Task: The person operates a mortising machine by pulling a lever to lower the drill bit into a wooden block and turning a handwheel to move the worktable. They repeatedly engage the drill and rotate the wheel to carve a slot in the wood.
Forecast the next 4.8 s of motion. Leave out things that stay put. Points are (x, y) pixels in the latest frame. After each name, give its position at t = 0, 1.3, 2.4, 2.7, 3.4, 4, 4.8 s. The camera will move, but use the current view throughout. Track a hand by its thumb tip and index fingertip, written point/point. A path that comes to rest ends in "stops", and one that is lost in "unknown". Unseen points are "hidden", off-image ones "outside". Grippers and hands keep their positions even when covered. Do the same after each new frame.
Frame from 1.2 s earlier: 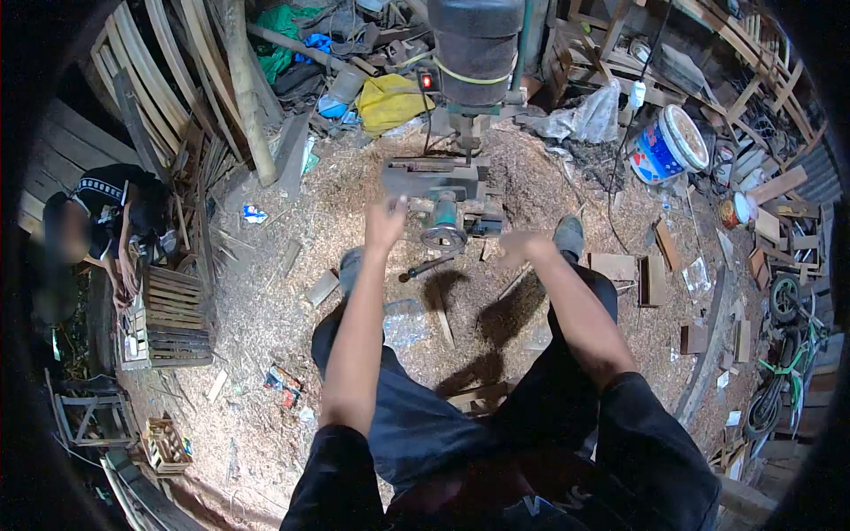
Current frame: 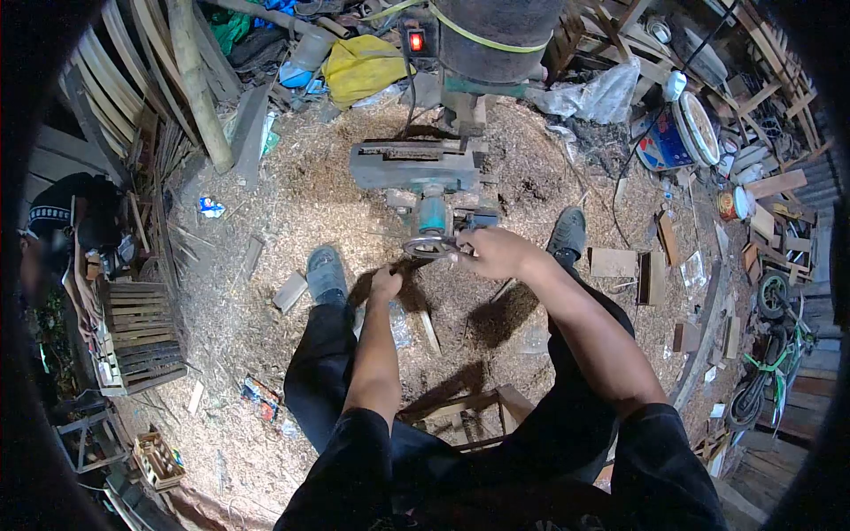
black crank lever with knob: (409, 264) (428, 265) (446, 268) (452, 282) (453, 272) stops
small black-handled wrench: (460, 244) (515, 254) (512, 265) (506, 267) (495, 245) (502, 230) (500, 233)
grey sliding worktable with clamp wheel: (416, 171) (429, 172) stops
slotted wooden block: (413, 154) (426, 154) stops
left hand: (400, 267)/(390, 267) (428, 265)/(418, 263) (459, 295)/(446, 277) (454, 280)/(442, 245) (446, 184)/(425, 171) (478, 214)/(460, 193) (472, 215)/(460, 195)
right hand: (457, 261)/(464, 251) (512, 267)/(514, 253) (508, 276)/(513, 264) (501, 282)/(509, 265) (486, 258)/(495, 247) (500, 230)/(500, 238) (508, 221)/(500, 223)

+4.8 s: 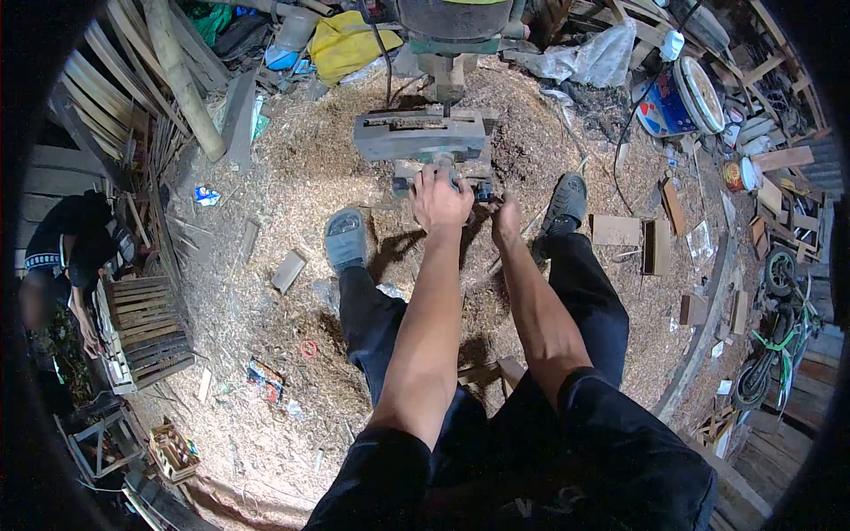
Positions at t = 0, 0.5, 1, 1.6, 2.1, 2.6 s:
left hand: (460, 182)/(446, 162) (459, 182)/(450, 175) (457, 180)/(448, 175) (458, 180)/(449, 175) (413, 177)/(414, 174) (404, 167)/(409, 170)
right hand: (502, 188)/(494, 190) (498, 193)/(482, 200) (519, 192)/(490, 186) (477, 190)/(472, 200) (497, 191)/(471, 198) (479, 188)/(486, 191)

